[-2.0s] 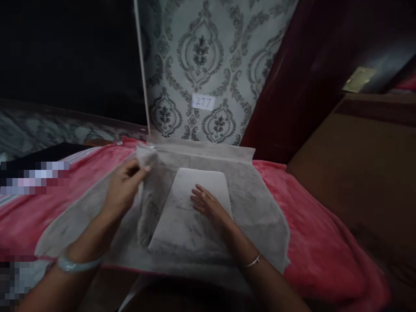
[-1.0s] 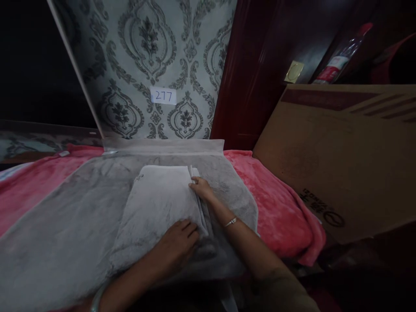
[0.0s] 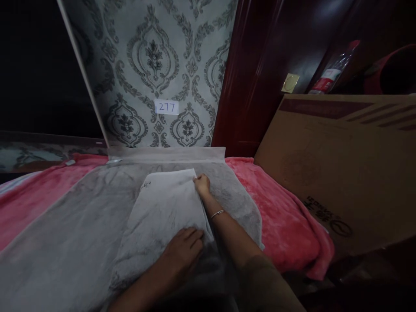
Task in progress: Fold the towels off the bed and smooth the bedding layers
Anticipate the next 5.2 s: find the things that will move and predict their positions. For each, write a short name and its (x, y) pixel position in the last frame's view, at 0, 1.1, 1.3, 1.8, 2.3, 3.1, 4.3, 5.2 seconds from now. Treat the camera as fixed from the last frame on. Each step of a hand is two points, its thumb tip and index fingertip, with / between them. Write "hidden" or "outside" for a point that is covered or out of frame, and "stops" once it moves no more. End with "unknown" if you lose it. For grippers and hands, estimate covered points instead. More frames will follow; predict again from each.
left hand: (198, 248)/(202, 250) (205, 255)/(207, 255) (199, 264)/(206, 255) (168, 269)/(182, 246) (163, 279)/(185, 263) (172, 204)/(177, 191) (197, 188)/(198, 178) (202, 197)/(207, 186)
right hand: (194, 182)/(193, 181) (193, 187)/(195, 184) (192, 190)/(196, 181) (195, 198)/(196, 184) (173, 228)/(175, 201) (173, 241)/(174, 216) (191, 272)/(188, 242) (177, 247)/(173, 226)

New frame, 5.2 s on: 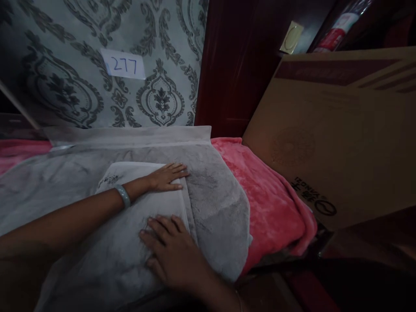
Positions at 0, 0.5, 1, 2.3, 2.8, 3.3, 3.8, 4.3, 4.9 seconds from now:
left hand: (182, 188)/(188, 174) (184, 169)/(187, 163) (133, 180)/(146, 172) (164, 191)/(171, 176) (179, 196)/(188, 184) (181, 168)/(185, 161) (157, 200)/(168, 185) (133, 232)/(147, 207) outside/(135, 290)
right hand: (144, 263)/(141, 234) (142, 265)/(138, 236) (116, 268)/(106, 243) (95, 308)/(86, 268) outside/(114, 272) outside/(114, 270) outside/(110, 274) outside/(116, 275) (96, 261)/(77, 251)

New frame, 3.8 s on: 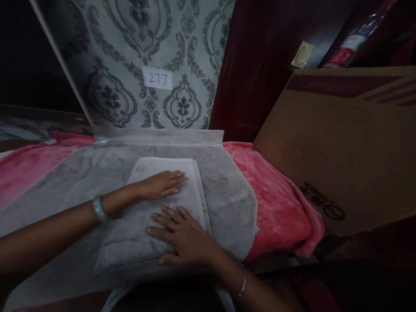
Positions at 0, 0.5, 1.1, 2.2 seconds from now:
left hand: (176, 188)/(185, 176) (157, 210)/(167, 192) (146, 273)/(161, 249) (149, 273)/(156, 255)
right hand: (152, 272)/(144, 234) (154, 273)/(147, 237) (133, 224)/(120, 215) (152, 207)/(146, 191)

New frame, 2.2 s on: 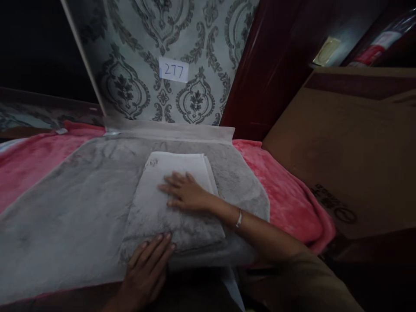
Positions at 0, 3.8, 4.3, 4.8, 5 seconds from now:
small folded gray towel: (174, 201) hidden outside outside outside

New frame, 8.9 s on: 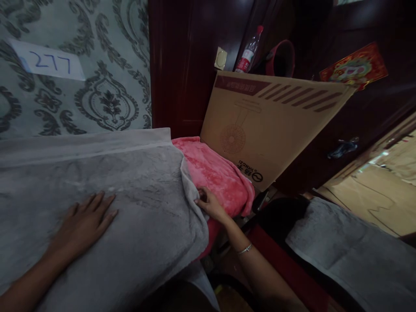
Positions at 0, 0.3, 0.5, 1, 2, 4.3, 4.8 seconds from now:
large gray plush towel: (84, 212) (89, 212) (92, 213) (85, 217) (86, 212) (68, 263) (76, 245)
left hand: (112, 211)/(110, 198) (113, 211)/(111, 197) (113, 211)/(110, 197) (117, 216)/(119, 197) (117, 223)/(122, 202) unknown
right hand: (194, 200)/(194, 193) (216, 193)/(214, 194) (227, 200)/(224, 203) (187, 196)/(185, 182) (187, 163)/(187, 162) (221, 207)/(223, 197) unknown

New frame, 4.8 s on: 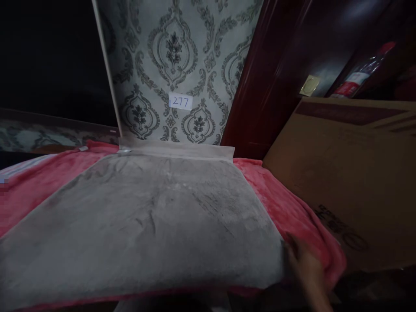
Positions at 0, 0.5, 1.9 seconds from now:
large gray plush towel: (160, 210) (165, 202) (154, 197)

